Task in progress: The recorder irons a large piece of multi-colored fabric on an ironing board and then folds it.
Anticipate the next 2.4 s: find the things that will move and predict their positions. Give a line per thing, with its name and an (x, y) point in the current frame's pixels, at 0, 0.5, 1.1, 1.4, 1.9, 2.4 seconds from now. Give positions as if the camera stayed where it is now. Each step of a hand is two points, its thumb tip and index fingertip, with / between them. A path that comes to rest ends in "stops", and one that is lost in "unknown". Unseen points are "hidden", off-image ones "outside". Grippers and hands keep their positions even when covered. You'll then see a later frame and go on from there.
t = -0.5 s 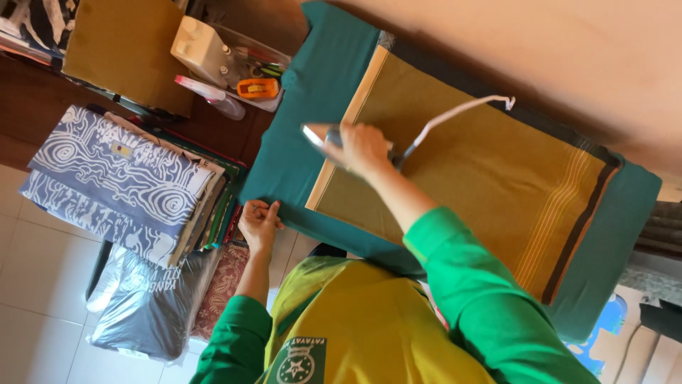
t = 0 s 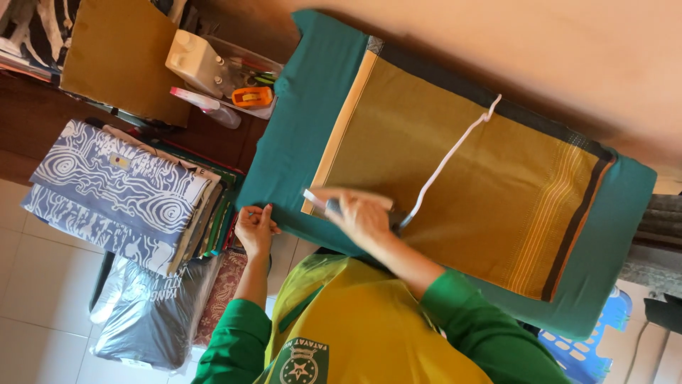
clothes iron with white cord: (350, 209) (370, 174) (435, 258) (382, 243) (379, 244) (416, 253)
left hand: (270, 206)/(263, 213) (271, 207)/(265, 214) (309, 208)/(305, 214) (302, 208)/(300, 213) (307, 197)/(303, 196) (340, 204)/(335, 176)
right hand: (328, 212)/(348, 196) (348, 179)/(366, 169) (413, 261)/(432, 257) (357, 244)/(373, 231) (357, 246)/(372, 236) (391, 256)/(410, 250)

